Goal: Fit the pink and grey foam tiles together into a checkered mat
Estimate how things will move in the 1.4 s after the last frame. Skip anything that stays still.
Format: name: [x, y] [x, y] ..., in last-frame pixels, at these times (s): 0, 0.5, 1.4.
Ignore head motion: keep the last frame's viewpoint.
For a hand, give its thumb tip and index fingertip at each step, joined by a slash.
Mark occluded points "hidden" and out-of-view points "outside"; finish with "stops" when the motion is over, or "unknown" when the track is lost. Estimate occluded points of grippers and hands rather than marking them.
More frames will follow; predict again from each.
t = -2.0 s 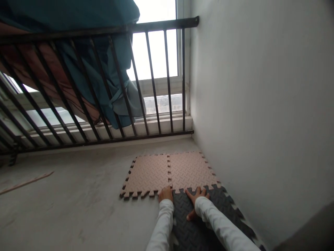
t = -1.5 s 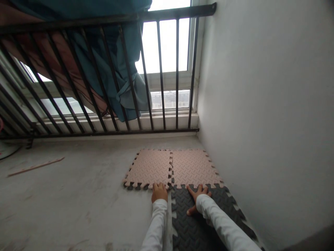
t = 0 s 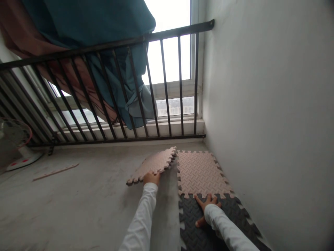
pink foam tile: [153, 165] [91, 172] [100, 213]
left hand: [158, 172]/[156, 176] [86, 202]/[84, 203] [187, 199]/[181, 192]
right hand: [200, 232]/[196, 195] [199, 227]/[196, 194] [219, 229]/[224, 216]

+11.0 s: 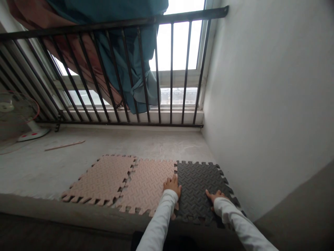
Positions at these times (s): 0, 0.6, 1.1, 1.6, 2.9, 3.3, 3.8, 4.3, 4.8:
pink foam tile: [102, 178] [102, 178] [103, 177] [111, 173] [194, 163] [194, 153] stops
left hand: [180, 187]/[177, 176] [182, 176]/[179, 166] [126, 189]/[129, 181] [126, 179]/[131, 177] [167, 200]/[161, 185] stops
right hand: [208, 209]/[207, 191] [204, 200]/[208, 193] [209, 206]/[208, 192] [211, 208]/[206, 190] [194, 182]/[199, 175] [194, 166]/[199, 161] [193, 163]/[198, 158] [184, 159]/[189, 152] [176, 166]/[181, 160]

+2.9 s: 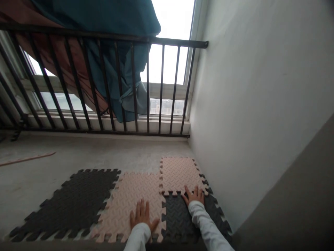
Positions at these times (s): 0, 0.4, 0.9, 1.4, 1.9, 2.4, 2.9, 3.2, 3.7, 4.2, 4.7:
pink foam tile: [181, 174] [181, 163] stops
dark grey foam tile: [73, 201] [73, 201] [73, 201] [73, 201] [73, 201] [73, 201] [78, 199] [79, 191] [143, 162] stops
left hand: [154, 219]/[147, 202] [153, 219]/[148, 203] [153, 220]/[148, 203] [154, 221]/[147, 203] [156, 221]/[147, 202] [131, 209]/[135, 198] [89, 223]/[100, 216] [99, 199]/[106, 191] [160, 172]/[161, 168] stops
right hand: [182, 195]/[187, 187] [182, 177]/[186, 172] [180, 174]/[185, 169] [172, 171]/[177, 163] [164, 179]/[169, 172] [173, 185]/[173, 178] [178, 178]/[179, 172] stops

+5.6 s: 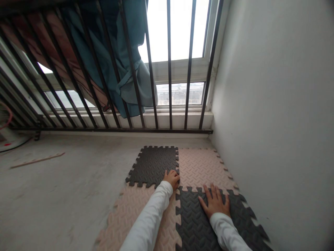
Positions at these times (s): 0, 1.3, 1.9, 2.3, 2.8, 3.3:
left hand: [177, 184]/[181, 181] [147, 186]/[139, 178] [139, 193]/[135, 182] stops
right hand: [200, 197]/[204, 186] [201, 197]/[204, 186] [184, 175]/[189, 165] [170, 161]/[177, 155] [170, 158]/[177, 151] [170, 156]/[175, 150]

